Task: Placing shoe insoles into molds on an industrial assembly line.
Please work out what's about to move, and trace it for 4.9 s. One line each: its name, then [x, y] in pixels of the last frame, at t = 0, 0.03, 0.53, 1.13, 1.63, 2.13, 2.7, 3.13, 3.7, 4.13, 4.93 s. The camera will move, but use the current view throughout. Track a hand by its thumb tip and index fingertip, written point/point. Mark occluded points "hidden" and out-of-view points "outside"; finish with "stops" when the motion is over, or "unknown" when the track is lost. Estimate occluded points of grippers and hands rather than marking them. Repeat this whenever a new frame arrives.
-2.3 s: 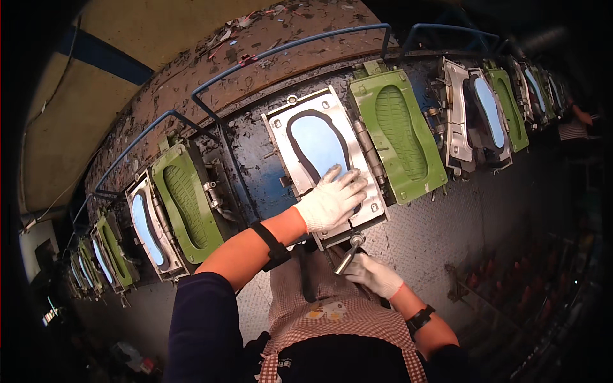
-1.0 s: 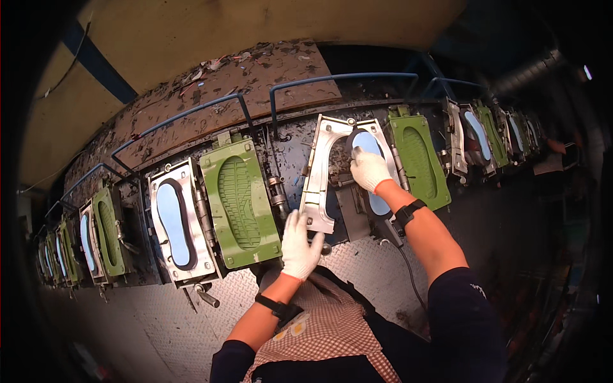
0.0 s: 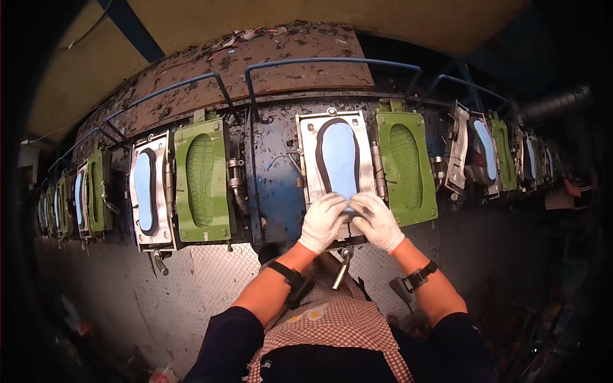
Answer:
blue insole with black rim: [339, 167] [339, 167] [338, 172] [339, 179] [331, 175] [326, 177] [337, 179] [336, 174] [335, 179] [337, 175] [330, 177]
metal clamp lever: [342, 272] [342, 272] [342, 272] [342, 272] [345, 272] [365, 260] [373, 258] stops
left hand: [345, 216]/[346, 202] [345, 214]/[346, 202] [351, 229]/[349, 210] [343, 231]/[351, 214] [355, 232]/[367, 207] [257, 164]/[263, 164] [350, 153]/[348, 137] [340, 135]/[335, 128] [334, 136]/[332, 129] [341, 136]/[339, 129] [334, 138]/[325, 128]
right hand: [353, 215]/[352, 199] [351, 210]/[353, 198] [343, 192]/[348, 181] [319, 146]/[329, 138] [353, 261]/[348, 267] [366, 269]/[366, 252] [415, 242]/[410, 235] [426, 207]/[419, 201] [334, 133]/[335, 135] [344, 134]/[345, 135] [452, 210]/[451, 209]

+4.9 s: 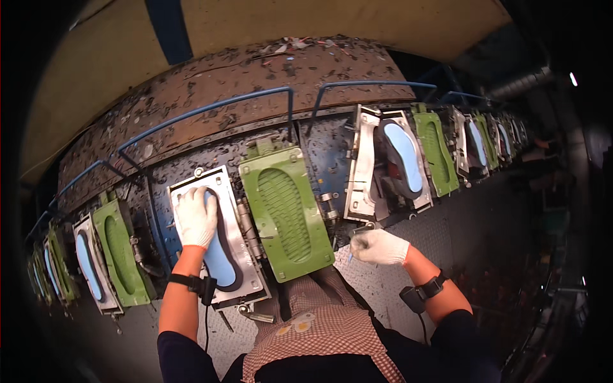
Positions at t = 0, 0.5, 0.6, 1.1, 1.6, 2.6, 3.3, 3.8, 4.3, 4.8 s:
blue insole with black rim: [404, 157] [402, 158] [402, 157] [415, 163] [412, 158] [408, 170] [399, 171] [406, 171] [401, 173] [405, 170]
silver hinged mold frame: [362, 165] [364, 162] [359, 163] [379, 173] [398, 175] stops
metal clamp lever: hidden hidden hidden [434, 235] [434, 235] [434, 235] [434, 235] [440, 226] [444, 223] [444, 223]
left hand: [210, 198]/[202, 188] [365, 219]/[354, 199] [356, 206]/[337, 191] [404, 211]/[367, 198] [407, 189]/[406, 182] [418, 214]/[421, 199] [414, 206]/[426, 194] [421, 198]/[421, 176] [351, 226]/[350, 231] [413, 207]/[414, 192]
right hand: [354, 253]/[357, 249] [385, 150]/[387, 143] [385, 147]/[385, 144] [410, 136]/[407, 122] [416, 189]/[414, 179] [389, 152]/[387, 144] [434, 235]/[428, 235] [432, 237]/[432, 234] [424, 195]/[420, 195] [420, 194]/[416, 194]

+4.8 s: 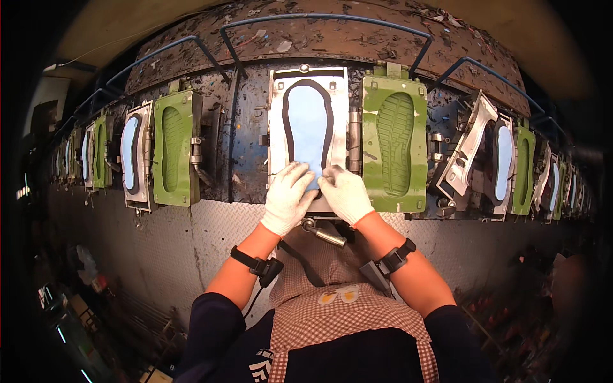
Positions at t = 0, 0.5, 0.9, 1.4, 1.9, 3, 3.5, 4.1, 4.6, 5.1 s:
blue insole with black rim: [504, 163] [504, 163] [504, 163] [504, 163] [490, 155] [498, 156] [497, 161] [488, 157] [502, 162] [502, 162]
silver hinged mold frame: [467, 148] [467, 148] [467, 148] [467, 148] [465, 136] [490, 161] stops
left hand: [311, 191]/[310, 172] [305, 187]/[307, 168] [331, 109]/[318, 92] [317, 105]/[306, 89] [444, 183]/[432, 160] [488, 189]/[487, 180] [484, 207]/[492, 193] [487, 201]/[493, 193] [495, 168]/[497, 152] [447, 196]/[443, 193]
right hand: [325, 178]/[328, 177] [315, 183]/[320, 181] [404, 257]/[407, 260] [481, 179]/[485, 171] [481, 140]/[480, 135] [492, 177]/[492, 178] [487, 141]/[494, 129] [508, 162]/[505, 154] [487, 232]/[487, 231] [488, 235]/[488, 226]

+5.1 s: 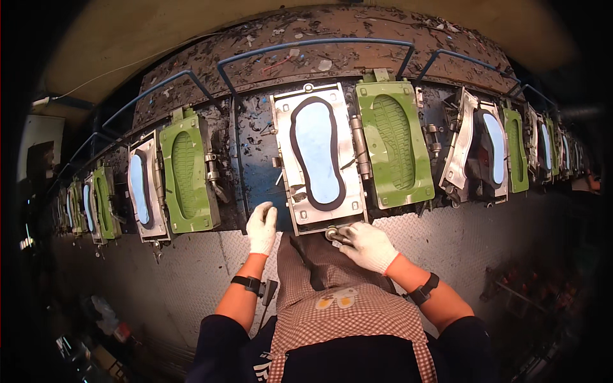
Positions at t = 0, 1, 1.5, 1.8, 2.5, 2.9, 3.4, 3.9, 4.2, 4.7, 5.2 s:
blue insole with black rim: [317, 153] [304, 153] stops
blue insole with black rim: [494, 147] [494, 147] [480, 143] [490, 147] [497, 143] [497, 152] [496, 150] [493, 152] [502, 155] stops
silver hinged mold frame: [460, 142] [460, 142] [450, 132] [465, 150] [482, 153] stops
metal clamp lever: hidden [493, 220] [493, 220] [493, 220] [493, 220] [493, 220] [493, 220] [489, 213] [496, 210] [509, 208] [509, 208]
left hand: [277, 209]/[275, 207] [317, 115]/[303, 104] [433, 171]/[417, 154] [470, 191]/[446, 173] [481, 175]/[482, 166] [483, 188]/[485, 177] [488, 187]/[492, 177] [487, 190]/[493, 173] [421, 127]/[420, 127] [459, 165]/[455, 159] [521, 160]/[514, 146]
right hand: [342, 247]/[345, 234] [467, 190]/[469, 181] [465, 123]/[463, 118] [478, 120]/[474, 115] [490, 175]/[487, 165] [491, 172]/[489, 168] [483, 135]/[481, 124] [485, 219]/[484, 217] [489, 216]/[489, 213] [532, 165]/[532, 160] [528, 133]/[525, 126]

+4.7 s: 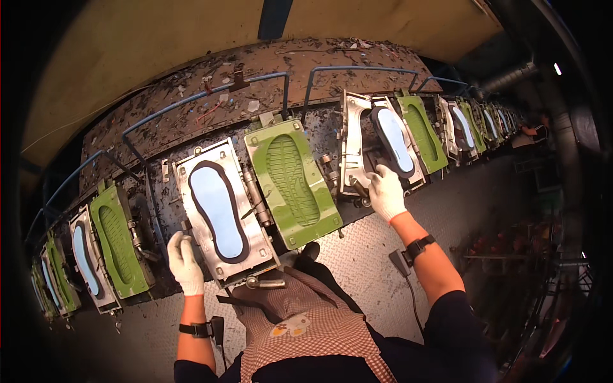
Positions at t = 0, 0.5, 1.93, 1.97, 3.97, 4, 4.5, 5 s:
blue insole with black rim: [395, 141] [381, 139] [396, 141] [393, 141] [408, 140] stops
blue insole with black rim: [463, 127] [463, 127] [463, 127] [463, 127] [450, 124] [451, 124] [462, 125] [460, 123]
silver hinged mold frame: [352, 144] [343, 141] [383, 149] stops
silver hinged mold frame: [446, 127] [446, 127] [446, 127] [446, 127] [457, 119] [453, 120] [448, 131] [462, 127]
left hand: [184, 247]/[183, 239] [343, 183]/[324, 168] [398, 185]/[398, 172] [397, 186]/[397, 173] [452, 163]/[448, 148] [449, 158]/[442, 145] [455, 158]/[434, 150] [459, 148]/[459, 139]
right hand: [365, 183]/[364, 174] [365, 133]/[359, 125] [368, 125]/[371, 121] [363, 126]/[366, 122] [439, 116]/[436, 113] [441, 117]/[437, 113] [460, 108]/[456, 102] [465, 142]/[458, 135]

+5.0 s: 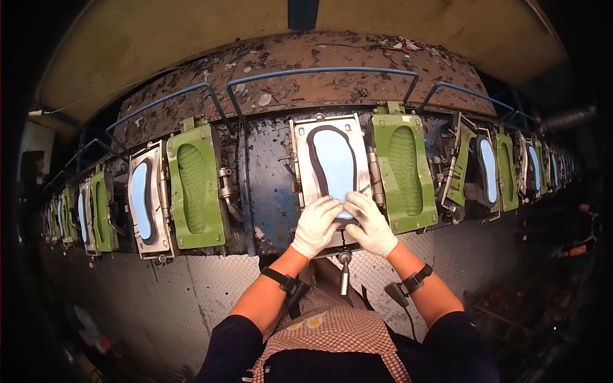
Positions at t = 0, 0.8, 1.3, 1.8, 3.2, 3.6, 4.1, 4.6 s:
blue insole with black rim: [488, 170] [488, 170] [488, 170] [488, 170] [488, 170] [481, 173] [479, 170] [477, 182]
green hinged mold frame: [460, 165] [460, 165] [460, 165] [460, 165] [462, 176] [469, 178] stops
metal clamp lever: [345, 277] [345, 277] [347, 278] [358, 257] [378, 260] [378, 260] [378, 260] hidden
left hand: [338, 221]/[341, 205] [344, 232]/[350, 214] [346, 230]/[362, 210] [255, 159]/[268, 162] [480, 215]/[454, 197] [485, 209]/[488, 189] [490, 200]/[488, 197] [489, 217]/[495, 203]
right hand: [347, 216]/[347, 196] [316, 149]/[320, 141] [343, 275]/[337, 275] [352, 259]/[355, 254] [512, 149]/[512, 138] [493, 198]/[488, 184] [492, 194]/[490, 194] [476, 155]/[478, 150]

